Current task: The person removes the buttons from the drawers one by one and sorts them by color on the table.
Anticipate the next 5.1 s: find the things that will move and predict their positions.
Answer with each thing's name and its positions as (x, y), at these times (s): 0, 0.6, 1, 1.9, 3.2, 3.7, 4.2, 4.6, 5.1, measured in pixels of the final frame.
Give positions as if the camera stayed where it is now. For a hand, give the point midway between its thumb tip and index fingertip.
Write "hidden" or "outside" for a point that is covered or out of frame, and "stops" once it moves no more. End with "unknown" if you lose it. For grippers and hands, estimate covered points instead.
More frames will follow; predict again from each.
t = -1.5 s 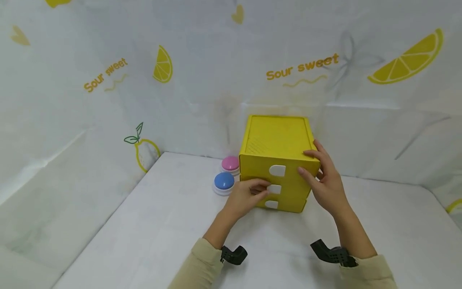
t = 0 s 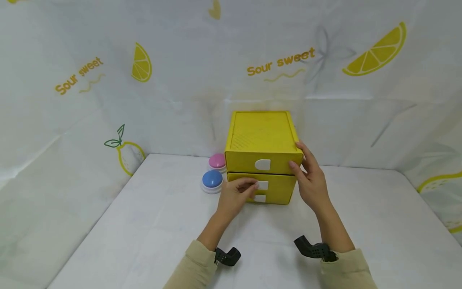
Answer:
yellow drawer with white handle: (263, 185) (264, 192) (263, 196) (262, 208) stops
blue button with white base: hidden (281, 186) (281, 186) (281, 186) (283, 199) (284, 199) (282, 198) (282, 198) (276, 188)
left hand: (264, 185) (265, 196) (264, 203) (263, 220) (287, 196) (288, 194) (285, 195) (288, 196) (282, 185)

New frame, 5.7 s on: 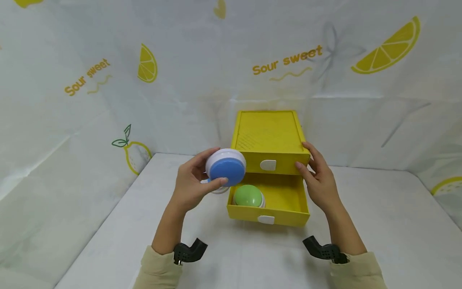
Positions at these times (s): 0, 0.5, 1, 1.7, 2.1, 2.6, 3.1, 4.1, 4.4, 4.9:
blue button with white base: (226, 168) (196, 158) (189, 163) (192, 178) (190, 180) (192, 179) stops
left hand: (229, 165) (196, 156) (189, 159) (191, 173) (190, 175) (192, 180) (197, 179) (257, 191) (263, 194) (260, 191)

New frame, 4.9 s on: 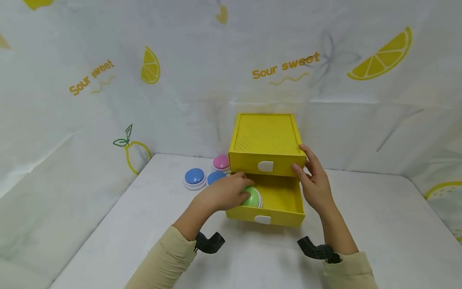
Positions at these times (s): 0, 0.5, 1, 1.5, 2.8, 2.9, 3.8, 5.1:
green button with white base: (249, 197) (249, 197) (249, 198) (250, 198) (233, 183) (223, 180) (203, 195) (209, 204)
left hand: (258, 191) (259, 193) (260, 196) (260, 195) (240, 180) (228, 176) (208, 186) (217, 203)

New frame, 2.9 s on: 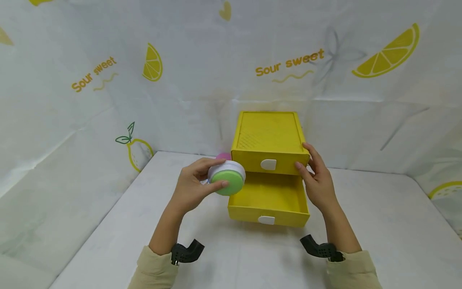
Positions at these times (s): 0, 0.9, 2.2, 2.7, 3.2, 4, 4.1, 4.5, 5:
green button with white base: (227, 178) (206, 193) (212, 202) stops
left hand: (231, 174) (210, 184) (219, 201) (220, 199) (224, 188) (251, 214) (255, 218) (266, 224) (268, 219)

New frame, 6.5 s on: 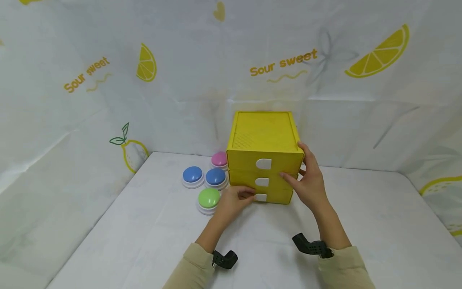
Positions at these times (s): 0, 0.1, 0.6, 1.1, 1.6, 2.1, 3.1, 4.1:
yellow drawer with white handle: (262, 197) (262, 198) (262, 199) (262, 209) (262, 219) stops
left hand: (261, 197) (263, 198) (263, 201) (262, 214) (261, 228) (264, 222) (285, 209) (290, 208)

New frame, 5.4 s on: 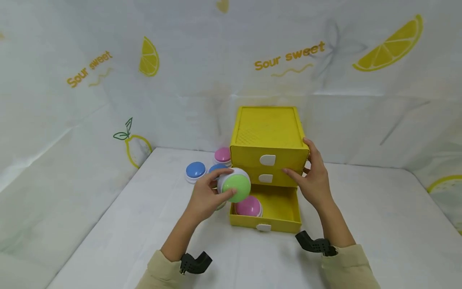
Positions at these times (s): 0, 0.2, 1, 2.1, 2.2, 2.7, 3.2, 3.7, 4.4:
green button with white base: (235, 185) (218, 177) (186, 179) (188, 193) stops
left hand: (240, 182) (221, 173) (187, 173) (187, 188) (187, 188) (220, 189) (253, 203) (261, 207) (268, 203)

